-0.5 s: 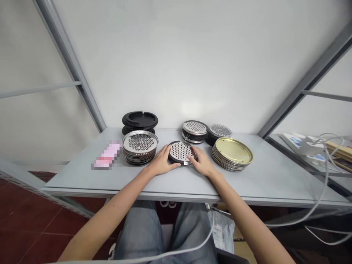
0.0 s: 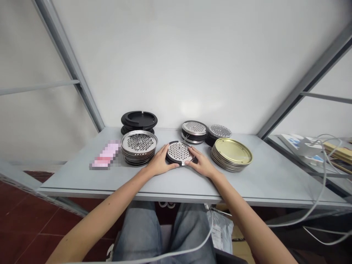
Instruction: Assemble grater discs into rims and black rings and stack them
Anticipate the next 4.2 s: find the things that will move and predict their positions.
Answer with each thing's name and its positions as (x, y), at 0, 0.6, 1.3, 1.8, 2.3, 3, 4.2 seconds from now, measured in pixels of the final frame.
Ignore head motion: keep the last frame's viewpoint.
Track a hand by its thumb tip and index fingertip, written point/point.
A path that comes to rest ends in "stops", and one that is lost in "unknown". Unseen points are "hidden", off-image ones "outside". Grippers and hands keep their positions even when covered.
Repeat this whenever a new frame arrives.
left hand: (178, 166)/(170, 143) (179, 166)/(171, 145) (178, 164)/(175, 149) (179, 167)/(177, 150) (177, 157)/(176, 147) (177, 161)/(176, 146) (178, 164)/(178, 151)
right hand: (186, 163)/(187, 146) (186, 162)/(188, 146) (186, 162)/(186, 148) (185, 162)/(185, 149) (189, 156)/(192, 140) (194, 152)/(194, 145) (189, 158)/(187, 150)

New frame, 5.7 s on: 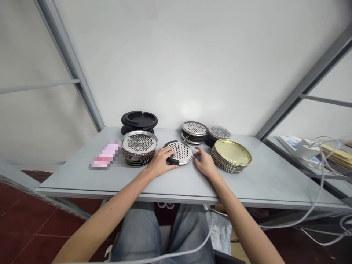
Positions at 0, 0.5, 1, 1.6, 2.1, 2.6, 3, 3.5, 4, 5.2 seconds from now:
grater lid with black ring: (179, 153) (178, 152) (178, 152) (177, 153) (178, 152) (178, 152) (181, 151) (182, 151) (184, 149) (209, 110)
left hand: (177, 167)/(176, 153) (177, 166)/(177, 153) (178, 167)/(178, 154) (177, 165)/(179, 156) (177, 165)/(179, 155) (177, 162)/(179, 153) (177, 160)/(179, 150) (177, 160)/(179, 151) (173, 155)/(173, 144) (175, 159)/(174, 145)
right hand: (196, 158)/(194, 147) (193, 155)/(190, 147) (185, 161)/(185, 149) (186, 158)/(185, 149) (186, 158)/(185, 149) (184, 163)/(185, 148) (189, 158)/(188, 147) (190, 157)/(190, 146) (196, 151)/(196, 144) (211, 117)/(212, 110)

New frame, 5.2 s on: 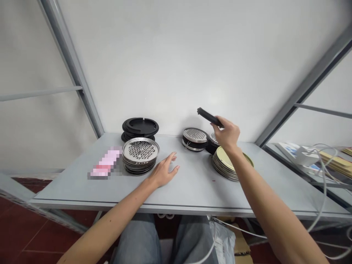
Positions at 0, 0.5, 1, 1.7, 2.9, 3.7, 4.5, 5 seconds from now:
grater lid with black ring: (211, 118) (199, 129) (194, 133) (195, 131) stops
gold metal rim plate: (227, 158) (227, 158) (227, 158) (227, 158) (227, 158) (227, 158) (237, 157) (235, 157)
left hand: (178, 168)/(177, 152) (178, 167)/(180, 163) (177, 167)/(180, 165) (176, 167)/(180, 167) (178, 169)/(181, 165) (159, 157)/(158, 149) (172, 173)/(175, 168) (181, 173)/(183, 170)
right hand: (213, 124)/(213, 118) (201, 136)/(197, 131) (192, 140)/(192, 135) (194, 137)/(194, 134) (187, 165)/(184, 161) (192, 161)/(187, 159) (218, 158)/(220, 160) (223, 154)/(222, 156)

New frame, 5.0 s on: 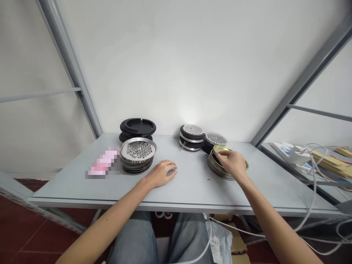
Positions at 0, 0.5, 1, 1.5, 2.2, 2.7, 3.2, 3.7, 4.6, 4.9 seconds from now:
gold metal rim plate: (229, 156) (225, 154) (193, 152) (181, 162) (177, 162) stops
thin perforated grater disc: (216, 138) (216, 138) (216, 138) (216, 138) (216, 138) (216, 138) (216, 138) (214, 138) (180, 153) (178, 158)
left hand: (176, 172)/(179, 169) (174, 169)/(177, 170) (173, 164)/(175, 157) (169, 164)/(171, 160) (177, 175)/(172, 159) (176, 174)/(171, 163) (176, 174)/(172, 163) (176, 174)/(172, 163) (176, 172)/(166, 151) (176, 173)/(166, 151)
right hand: (217, 154)/(217, 156) (216, 156)/(217, 159) (195, 159)/(192, 158) (181, 173)/(177, 173) (181, 175)/(180, 161) (195, 155)/(192, 152) (220, 143)/(220, 142) (220, 141)/(219, 143) (194, 157)/(190, 155) (190, 160)/(186, 158)

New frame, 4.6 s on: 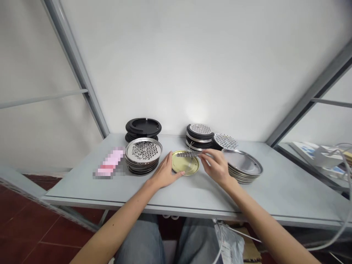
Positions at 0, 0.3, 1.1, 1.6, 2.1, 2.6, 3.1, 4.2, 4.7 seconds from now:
thin perforated grater disc: (188, 154) (185, 159) (187, 158) (187, 162) stops
left hand: (184, 173)/(173, 152) (183, 175)/(173, 152) (181, 173)/(178, 155) (180, 169)/(180, 164) (180, 169)/(180, 166) (183, 172)/(180, 169) (184, 173)/(181, 170) (180, 167)/(179, 166) (180, 168)/(179, 168)
right hand: (203, 158)/(199, 156) (199, 161)/(194, 159) (198, 163)/(195, 162) (201, 166)/(196, 165) (201, 168)/(197, 166) (201, 170)/(197, 166) (201, 167)/(198, 164) (199, 168)/(195, 165) (197, 167)/(195, 165)

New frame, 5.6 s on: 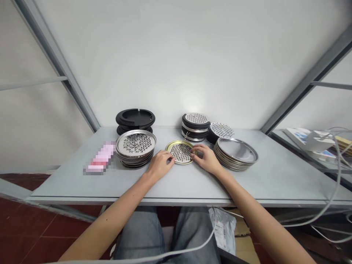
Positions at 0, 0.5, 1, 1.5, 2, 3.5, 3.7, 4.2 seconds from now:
left hand: (173, 159)/(175, 160) (174, 160)/(175, 162) (173, 160)/(176, 161) (174, 160)/(176, 161) (177, 164)/(178, 158) (179, 167)/(182, 158) (178, 168)/(183, 163) (178, 166)/(181, 165)
right hand: (192, 154)/(191, 152) (189, 147)/(188, 149) (189, 146)/(189, 149) (188, 146)/(187, 147) (189, 146)/(187, 149) (191, 149)/(187, 146) (188, 157)/(185, 148) (189, 162)/(184, 152)

